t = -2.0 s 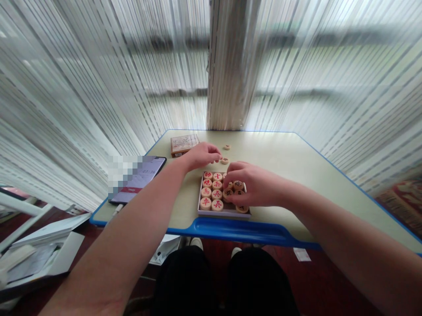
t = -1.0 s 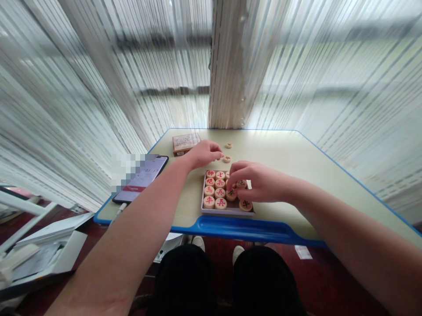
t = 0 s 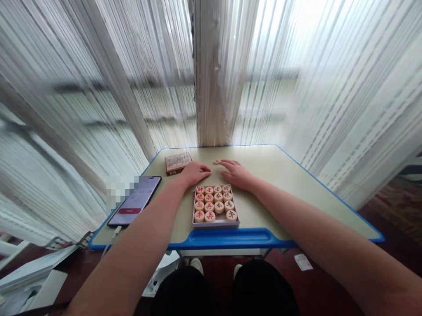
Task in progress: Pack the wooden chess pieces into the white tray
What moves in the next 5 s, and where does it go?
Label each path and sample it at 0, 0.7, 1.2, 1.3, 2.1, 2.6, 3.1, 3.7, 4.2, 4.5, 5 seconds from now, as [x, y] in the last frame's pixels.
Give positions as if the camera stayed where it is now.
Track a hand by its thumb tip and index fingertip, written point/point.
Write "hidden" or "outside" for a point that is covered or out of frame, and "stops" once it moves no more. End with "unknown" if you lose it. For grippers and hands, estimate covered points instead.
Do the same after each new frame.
round wooden chess piece: [217, 162] [222, 164] [225, 174] [224, 181] [219, 215] stops
round wooden chess piece: hidden hidden hidden hidden hidden [210, 172] [211, 172] [215, 164] [220, 170] [222, 171] [219, 205]
left hand: [212, 173]/[211, 172] [208, 174]/[209, 169] [211, 174]/[212, 172] [214, 173]/[212, 172] [212, 172]/[210, 171] [212, 173]/[210, 171] [212, 173]/[210, 171] [217, 166]/[216, 166] [219, 169]/[220, 174] [219, 168]/[221, 171] [216, 165]/[217, 166]
right hand: [222, 171]/[218, 162] [223, 167]/[219, 164] [221, 176]/[221, 174] [218, 185]/[221, 181] [212, 228]/[217, 214] [224, 207]/[224, 216] [229, 216]/[222, 227] [224, 182]/[220, 185] [221, 174]/[221, 169] [224, 175]/[221, 170] [226, 207]/[217, 205]

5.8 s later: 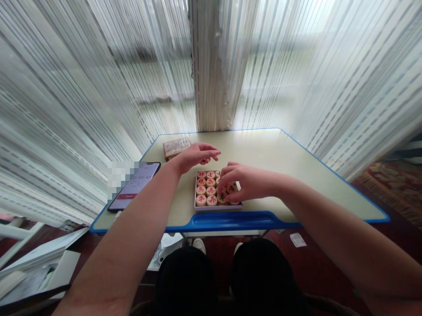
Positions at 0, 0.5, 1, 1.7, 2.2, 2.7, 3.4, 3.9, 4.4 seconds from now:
white tray of chess pieces: [217, 190] [217, 190] [217, 190] [216, 177] [216, 177] [217, 169] stops
left hand: [221, 153]/[221, 155] [220, 159]/[219, 160] [218, 161]/[217, 161] [213, 161]/[218, 162] [213, 161]/[217, 162] [211, 157]/[211, 147] [217, 168]/[214, 150] [215, 168]/[215, 152] [210, 159]/[213, 150]
right hand: [228, 197]/[219, 196] [223, 190]/[220, 190] [232, 212]/[211, 164] [226, 195]/[217, 161] [226, 194]/[217, 161] [226, 184]/[220, 153] [231, 179]/[228, 155] stops

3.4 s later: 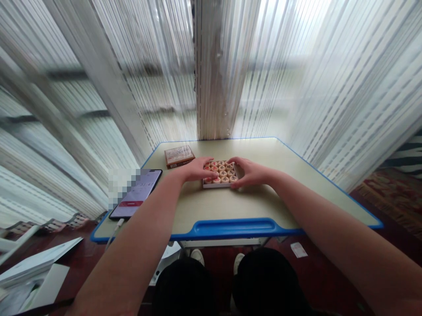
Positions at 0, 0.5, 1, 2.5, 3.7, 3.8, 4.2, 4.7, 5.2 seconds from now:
left hand: [218, 175]/[215, 158] [216, 175]/[215, 159] [211, 167]/[214, 158] [214, 169]/[217, 169] [208, 162]/[212, 160] [202, 161]/[208, 157] [205, 162]/[209, 159] [202, 162]/[208, 160] [208, 170]/[210, 157]

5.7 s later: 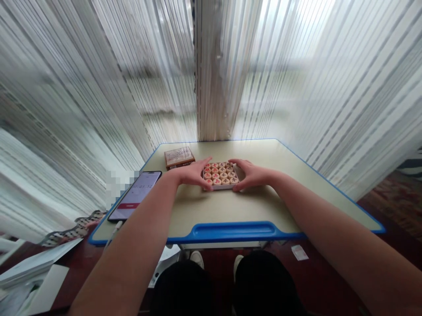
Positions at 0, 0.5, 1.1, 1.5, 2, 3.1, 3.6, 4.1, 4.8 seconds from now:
white tray of chess pieces: [220, 176] [220, 175] [220, 174] [221, 173] [222, 168] [223, 163] [223, 164] [223, 167] [223, 173]
left hand: [212, 187]/[211, 156] [209, 177]/[211, 159] [207, 192]/[209, 157] [209, 189]/[211, 155] [210, 183]/[212, 151] [209, 177]/[213, 142] [210, 179]/[214, 147] [211, 183]/[213, 152] [210, 187]/[210, 154]
right hand: [234, 188]/[228, 160] [234, 188]/[228, 160] [234, 190]/[230, 155] [234, 188]/[231, 153] [234, 181]/[233, 147] [236, 177]/[233, 143] [236, 179]/[230, 147] [236, 183]/[229, 154] [235, 186]/[228, 158]

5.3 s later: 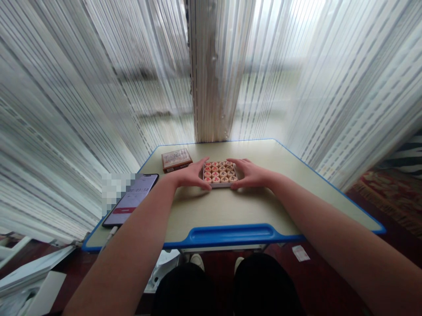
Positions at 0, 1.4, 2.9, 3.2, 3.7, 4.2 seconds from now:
brown printed box lid: [177, 160] [178, 159] [182, 158] [181, 156] [190, 147] [192, 144]
left hand: [211, 187]/[208, 157] [195, 164]/[188, 157] [197, 160]/[193, 158] [196, 157]/[193, 155] [194, 146]/[191, 144] [197, 146]/[194, 143]
right hand: [232, 187]/[227, 159] [228, 185]/[228, 155] [227, 177]/[226, 160] stops

